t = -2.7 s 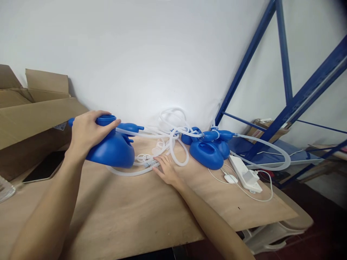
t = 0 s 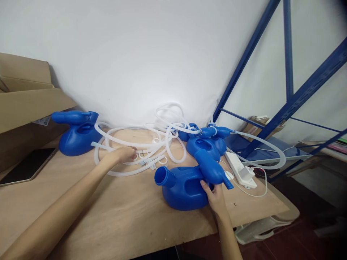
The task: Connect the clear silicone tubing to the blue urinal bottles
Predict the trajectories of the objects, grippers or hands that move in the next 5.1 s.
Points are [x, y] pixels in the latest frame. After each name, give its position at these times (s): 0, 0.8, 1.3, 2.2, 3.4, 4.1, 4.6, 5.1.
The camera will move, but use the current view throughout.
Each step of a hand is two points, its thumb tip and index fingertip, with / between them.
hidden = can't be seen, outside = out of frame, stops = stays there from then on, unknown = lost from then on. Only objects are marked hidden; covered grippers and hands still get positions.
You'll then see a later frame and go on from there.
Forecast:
blue urinal bottle: [185, 188] [185, 187] [185, 185] [185, 192] [187, 199] [184, 193] [181, 190] [180, 189]
blue funnel receiver: [211, 168] [210, 167] [210, 167] [208, 170] [210, 179] [208, 170] stops
white sealing ring: [136, 155] [161, 172] [160, 169] hidden hidden [161, 175] [156, 176] [155, 176]
left hand: [139, 160]/[135, 158] [159, 179]/[161, 174] [156, 175]/[165, 167] [162, 197]/[175, 190] [160, 231]/[158, 221] [170, 169]/[171, 178] [161, 164]/[158, 168] [140, 155]/[144, 155]
right hand: [201, 179]/[204, 168] [200, 177]/[201, 171] [201, 178]/[200, 174] [201, 181]/[199, 177] [198, 189]/[197, 194] [199, 183]/[200, 176] [198, 182]/[198, 178] [196, 182]/[209, 168]

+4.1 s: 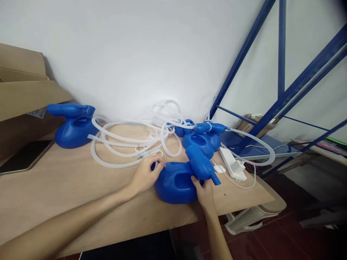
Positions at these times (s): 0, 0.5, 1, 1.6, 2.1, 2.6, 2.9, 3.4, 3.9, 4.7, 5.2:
blue urinal bottle: [177, 183] [174, 181] [173, 180] stops
blue funnel receiver: [201, 163] [200, 163] [200, 163] [200, 162] [195, 157] [180, 144] [164, 127] [155, 123] [153, 130] [154, 138] [156, 137]
white sealing ring: [155, 166] [151, 168] [149, 168] [149, 167] [144, 166] stops
white sealing ring: [139, 149] hidden hidden [134, 149] [130, 146] [130, 131] [128, 120] [125, 119] [131, 123] [129, 133] [133, 132]
left hand: [163, 160]/[164, 169] [154, 156]/[152, 161] [136, 149]/[140, 149] [130, 151]/[131, 154] [131, 147]/[127, 152] [130, 134]/[134, 130] [127, 125]/[133, 114] [128, 130]/[129, 106] [131, 130]/[135, 111] [129, 144]/[136, 116] [134, 145]/[139, 118]
right hand: [192, 174]/[192, 169] [190, 174]/[191, 171] [189, 174]/[202, 161] [189, 175]/[199, 162] [197, 163]/[205, 153] [179, 146]/[184, 138] [169, 130]/[168, 118] [166, 128]/[161, 113] [158, 139]/[156, 119] [157, 143]/[145, 142] [153, 146]/[149, 130]

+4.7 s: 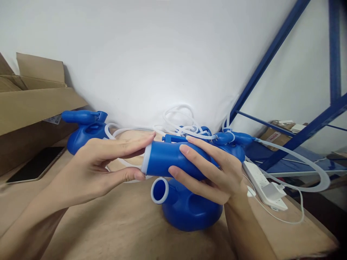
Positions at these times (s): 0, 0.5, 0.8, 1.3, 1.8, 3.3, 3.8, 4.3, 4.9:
blue urinal bottle: [192, 207] [192, 207] [192, 207] [192, 204] [188, 202] [190, 186] [191, 188] [189, 189] [186, 196]
blue funnel receiver: [176, 160] [179, 158] [181, 158] [194, 154] [191, 162] [208, 162] [207, 164] [205, 164] [203, 169]
white sealing ring: [159, 191] [159, 191] [159, 191] [164, 191] [166, 196] [169, 171] [168, 168] [165, 174] hidden
white sealing ring: [146, 159] [151, 154] [158, 157] [182, 143] [182, 148] [192, 149] [192, 151] [191, 151] [186, 155]
clear silicone tube with cap: [126, 147] [126, 147] [126, 147] [126, 147] [126, 147] [118, 147] [127, 159] [103, 135] [123, 156]
left hand: [145, 169]/[157, 134] [151, 169]/[159, 135] [156, 167]/[167, 140] [172, 203]/[179, 187] [172, 205]/[168, 194] [127, 170]/[129, 121] [171, 199]/[174, 166] [152, 173]/[142, 155] [172, 214]/[171, 176]
right hand: [179, 165]/[166, 167] [174, 170]/[170, 149] [174, 173]/[169, 144] [193, 157]/[192, 140] [190, 165]/[193, 148] [202, 180]/[203, 173] [202, 183]/[204, 176] [202, 184]/[204, 176] [200, 189]/[202, 181]

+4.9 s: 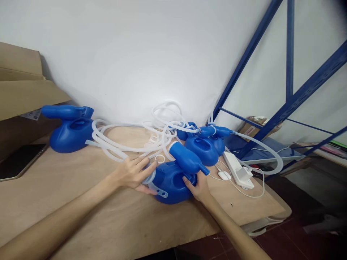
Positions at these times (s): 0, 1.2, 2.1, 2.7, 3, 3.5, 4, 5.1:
blue urinal bottle: [173, 183] [171, 188] [170, 188] [171, 187] [172, 188] [170, 188] [170, 191] [174, 185]
clear silicone tube with cap: [111, 148] [125, 146] [106, 165] [106, 165] [103, 170] [98, 178] [99, 181] [103, 181]
left hand: [157, 194]/[157, 164] [153, 196]/[165, 183] [156, 174]/[157, 156] [155, 170]/[151, 164] unknown
right hand: [184, 175]/[186, 168] [182, 179]/[183, 172] [182, 180]/[184, 171] [183, 180]/[185, 173] [183, 180]/[186, 172] [182, 181]/[184, 174] [185, 182]/[185, 173] [189, 180]/[189, 172]

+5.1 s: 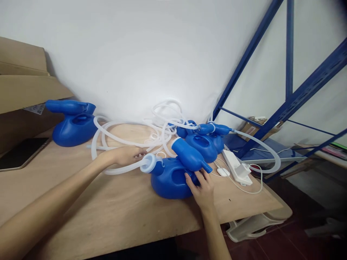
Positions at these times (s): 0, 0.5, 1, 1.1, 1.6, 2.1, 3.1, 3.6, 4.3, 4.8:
blue urinal bottle: [173, 179] [176, 178] [174, 181] [174, 180] [173, 181] [170, 185] [167, 187] [164, 191] stops
blue funnel receiver: [189, 155] [189, 151] [190, 154] [189, 154] [190, 154] [185, 155] [181, 156] stops
white sealing ring: [176, 144] [175, 143] [176, 143] [175, 143] [176, 143] [170, 145] [166, 147] hidden hidden hidden
clear silicone tube with cap: [103, 171] [101, 183] [108, 196] [108, 197] [99, 206] [96, 225] [89, 237] [92, 223] [91, 228] [80, 238]
small clear cap with strap: hidden hidden [153, 137] [152, 137] [149, 136] [168, 142] [164, 146] [164, 157] [168, 150] [170, 146]
left hand: [142, 158]/[147, 158] [150, 155]/[152, 149] [157, 139]/[154, 137] [154, 140]/[152, 138] [152, 136]/[149, 136] [173, 140]/[174, 137] [166, 126]/[178, 138] [170, 171]/[184, 146] [172, 142]/[182, 145] [176, 147]/[180, 142]
right hand: [187, 175]/[188, 167] [193, 170]/[189, 169] [194, 172]/[191, 174] [193, 172]/[193, 170] [193, 170]/[212, 158] [189, 171]/[207, 158] [184, 166]/[196, 161] [172, 167]/[167, 151] [174, 170]/[169, 146] [174, 168]/[172, 145]

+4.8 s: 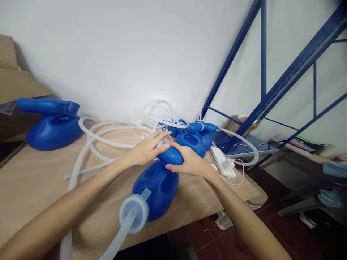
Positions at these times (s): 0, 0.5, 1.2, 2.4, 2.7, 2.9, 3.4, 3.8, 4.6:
blue urinal bottle: [156, 190] [153, 195] [153, 191] [150, 192] [151, 193] [150, 192] [150, 192] [150, 193] [148, 196]
clear silicone tube with cap: [66, 247] [68, 250] [45, 254] [49, 201] [48, 202] [48, 201] [49, 202] [48, 204] [46, 206]
small clear cap with strap: [161, 145] [159, 146] [155, 148] [153, 148] stops
left hand: [167, 145]/[170, 140] [161, 145]/[162, 147] [153, 165]/[150, 165] [151, 157]/[152, 154] unknown

